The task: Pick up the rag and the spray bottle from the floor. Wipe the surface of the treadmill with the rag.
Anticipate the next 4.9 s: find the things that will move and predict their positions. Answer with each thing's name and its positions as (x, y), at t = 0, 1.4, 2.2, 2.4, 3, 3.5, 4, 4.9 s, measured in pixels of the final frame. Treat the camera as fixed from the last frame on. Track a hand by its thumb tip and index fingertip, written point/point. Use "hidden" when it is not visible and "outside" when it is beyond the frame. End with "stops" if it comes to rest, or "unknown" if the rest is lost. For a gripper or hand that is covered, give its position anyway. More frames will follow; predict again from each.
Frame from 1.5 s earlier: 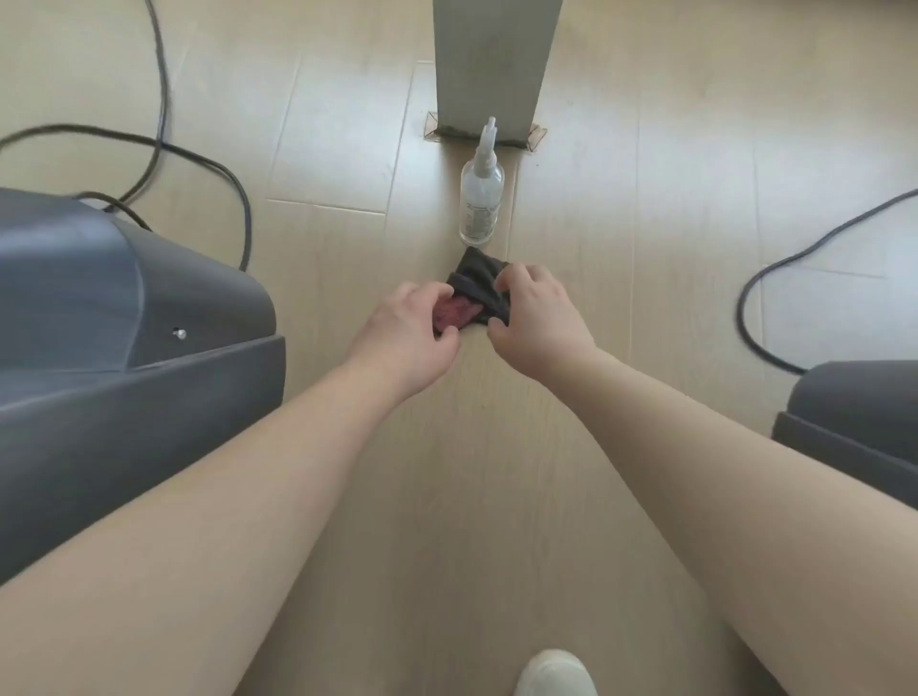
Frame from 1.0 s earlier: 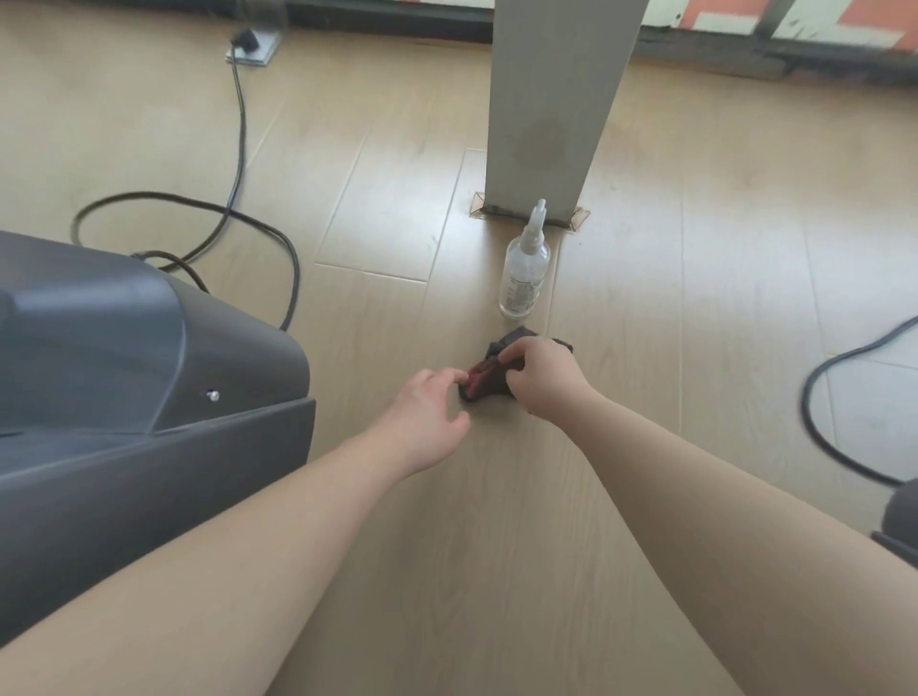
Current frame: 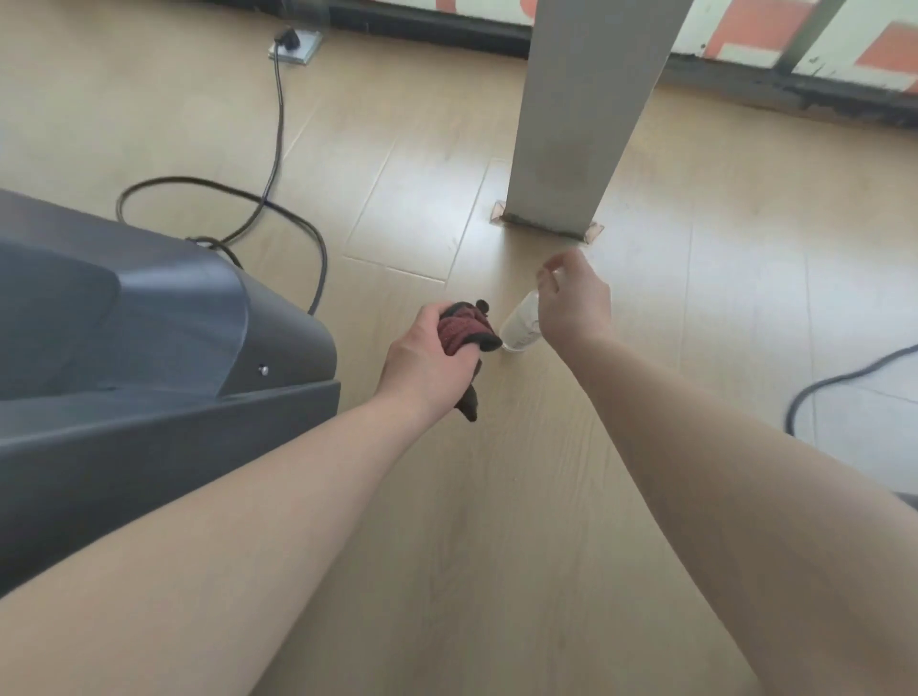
dark gray and red rag: (466, 340) outside outside outside outside outside outside outside
clear spray bottle: (529, 314) outside outside outside outside outside outside outside
left hand: (469, 339)/(459, 302) outside outside outside outside outside outside outside
right hand: (552, 270)/(550, 266) outside outside outside outside outside outside outside

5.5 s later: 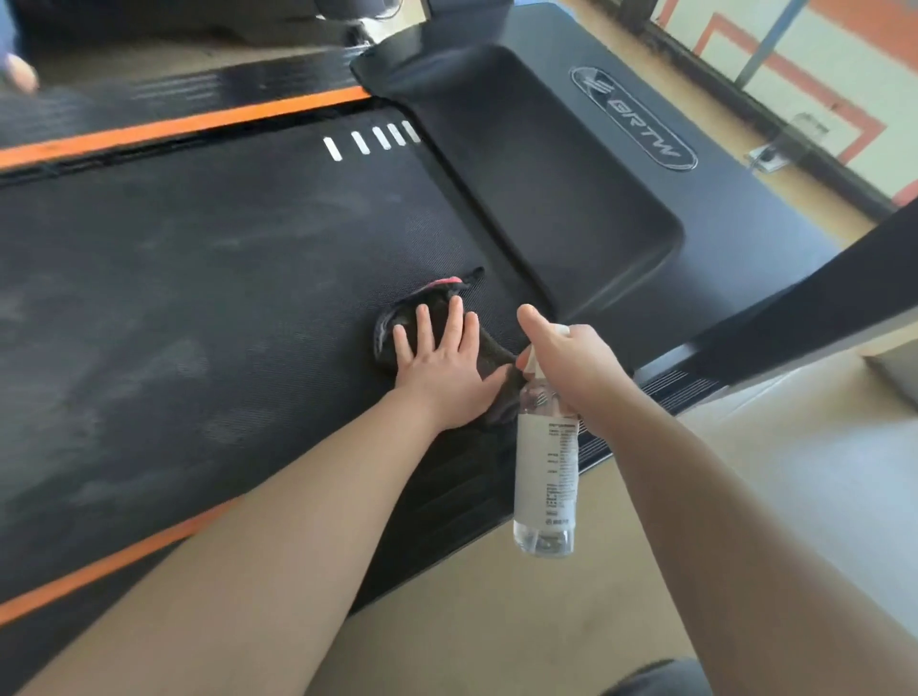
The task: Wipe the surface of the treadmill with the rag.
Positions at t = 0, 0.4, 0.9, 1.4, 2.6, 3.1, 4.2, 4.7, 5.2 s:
dark gray and red rag: (439, 334) (435, 339) (284, 399) (247, 391) (116, 401) (74, 410) (265, 396) (244, 364) (364, 329)
clear spray bottle: (546, 455) (546, 470) (427, 520) (399, 480) (298, 483) (275, 501) (330, 494) (404, 474) (497, 456)
left hand: (510, 359)/(468, 308) (493, 355)/(470, 313) (321, 403)/(274, 350) (276, 387)/(204, 344) (197, 413)/(148, 365) (129, 420)/(50, 386) (302, 443)/(327, 396) (317, 383)/(289, 326) (417, 340)/(408, 296)
right hand: (526, 307)/(519, 368) (507, 363)/(522, 374) (347, 419)/(385, 423) (300, 398)/(338, 396) (171, 395)/(215, 417) (153, 372)/(200, 422) (234, 355)/(262, 408) (340, 338)/(359, 387) (474, 326)/(470, 362)

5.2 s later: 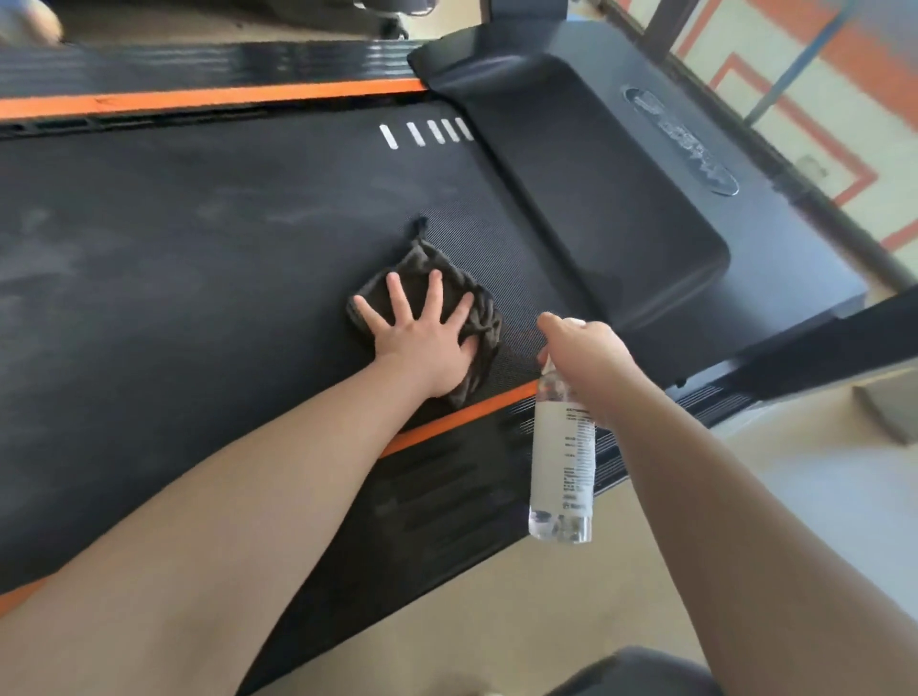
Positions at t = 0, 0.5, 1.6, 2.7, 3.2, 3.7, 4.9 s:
dark gray and red rag: (426, 317) (463, 275) (423, 322) (233, 389) (175, 415) outside outside
clear spray bottle: (564, 449) (615, 444) (553, 443) (392, 480) (328, 479) (216, 542) (190, 513)
left hand: (480, 332)/(470, 288) (505, 284)/(480, 248) (420, 338)/(419, 296) (275, 372)/(267, 349) (233, 401)/(202, 345) outside (78, 422)/(35, 370)
right hand: (549, 322)/(541, 357) (612, 311)/(592, 347) (513, 300)/(510, 350) (289, 336)/(310, 391) (210, 336)/(243, 392) (81, 388)/(124, 456) (65, 373)/(102, 436)

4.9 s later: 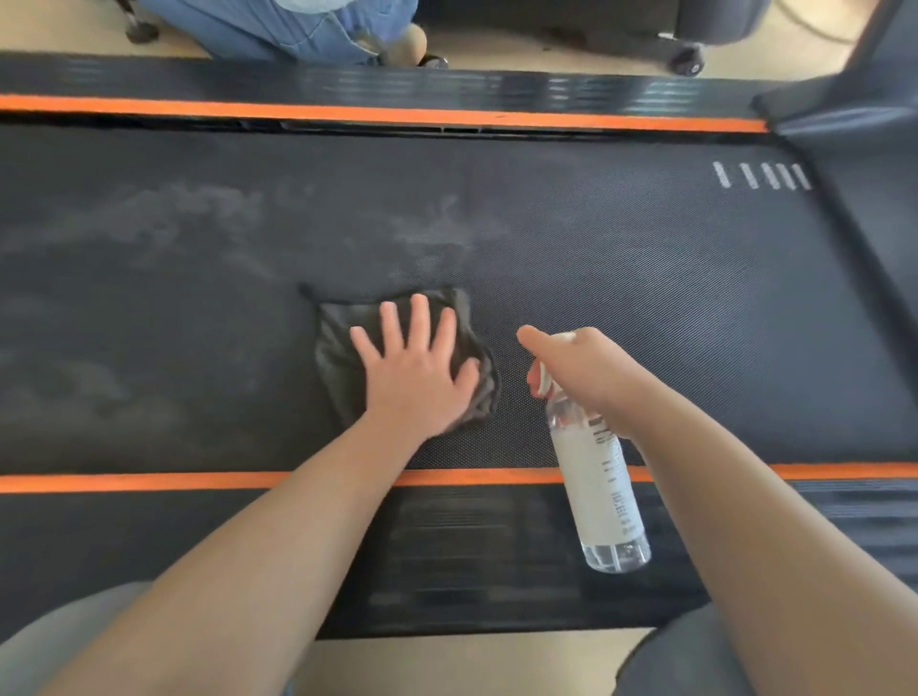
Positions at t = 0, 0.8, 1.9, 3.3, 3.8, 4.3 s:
dark gray and red rag: (406, 359) (299, 343) (391, 366) (262, 382) (227, 390) (329, 365)
clear spray bottle: (592, 469) (562, 474) (535, 494) (404, 461) (439, 453) (526, 445)
left hand: (470, 363)/(443, 315) (334, 319)/(293, 293) (448, 390)/(448, 336) (308, 374)/(288, 323) (288, 372)/(249, 328) (394, 369)/(388, 323)
right hand: (525, 332)/(535, 386) (476, 337)/(493, 395) (453, 349)/(471, 405) (326, 328)/(344, 380) (342, 328)/(378, 383) (393, 362)/(461, 389)

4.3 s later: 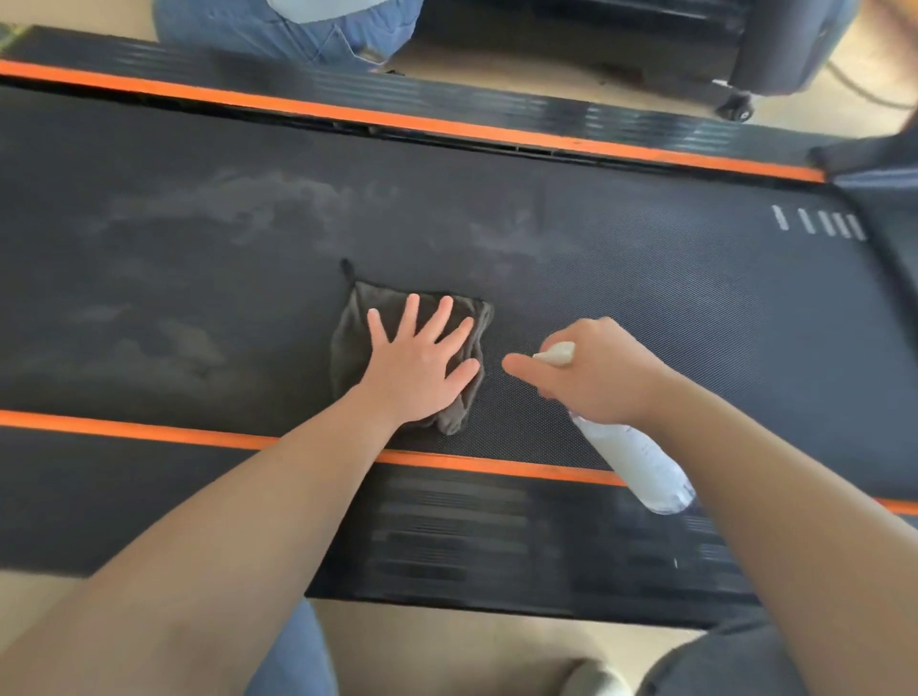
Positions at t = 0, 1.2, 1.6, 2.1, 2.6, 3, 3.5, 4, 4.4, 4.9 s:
dark gray and red rag: (410, 354) (337, 344) (240, 344) (314, 343) (205, 339) (219, 339) (139, 332) (221, 337) (259, 354) (135, 332)
clear spray bottle: (622, 442) (526, 397) (454, 405) (419, 399) (325, 381) (286, 369) (284, 355) (336, 365) (362, 395) (347, 399)
left hand: (475, 364)/(465, 322) (378, 335)/(361, 295) (285, 321)/(251, 289) (361, 360)/(361, 311) (273, 338)/(250, 293) (305, 354)/(301, 309) (201, 315)/(165, 280) (256, 339)/(247, 294) (297, 374)/(314, 330) (189, 321)/(177, 286)
right hand: (502, 354)/(557, 386) (417, 349)/(461, 350) (341, 367)/(386, 363) (323, 358)/(381, 360) (194, 347)/(261, 344) (157, 332)/(215, 335) (166, 297)/(235, 308) (224, 303)/(283, 317) (254, 345)/(321, 356) (233, 366)/(289, 364)

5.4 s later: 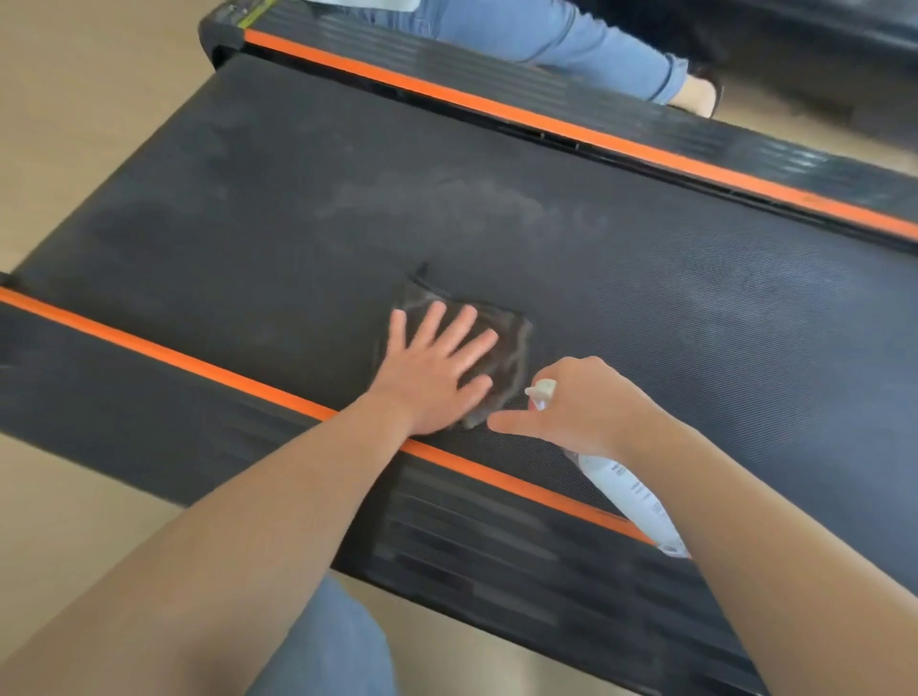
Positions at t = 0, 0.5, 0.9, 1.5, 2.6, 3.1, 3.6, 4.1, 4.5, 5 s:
dark gray and red rag: (453, 354) (443, 370) (598, 425) (498, 371) (396, 332) (402, 339) (359, 329) (383, 352) (281, 299) (254, 294)
clear spray bottle: (617, 479) (704, 527) (822, 538) (842, 544) (495, 413) (522, 404) (520, 434) (483, 416) (452, 415) (457, 396)
left hand: (485, 376)/(488, 328) (516, 372)/(472, 325) (649, 448)/(659, 407) (527, 378)/(515, 334) (427, 366)/(458, 346) (443, 359)/(465, 321) (397, 324)/(395, 279) (430, 369)/(439, 323) (325, 279)/(297, 246) (306, 274)/(283, 241)
right hand: (486, 416)/(536, 418) (568, 440)/(603, 448) (690, 461)/(741, 461) (700, 439)/(766, 459) (403, 321)/(450, 343) (428, 322)/(480, 342) (419, 330)/(477, 366) (379, 326)/(416, 356) (349, 326)/(398, 351) (351, 302)/(414, 329)

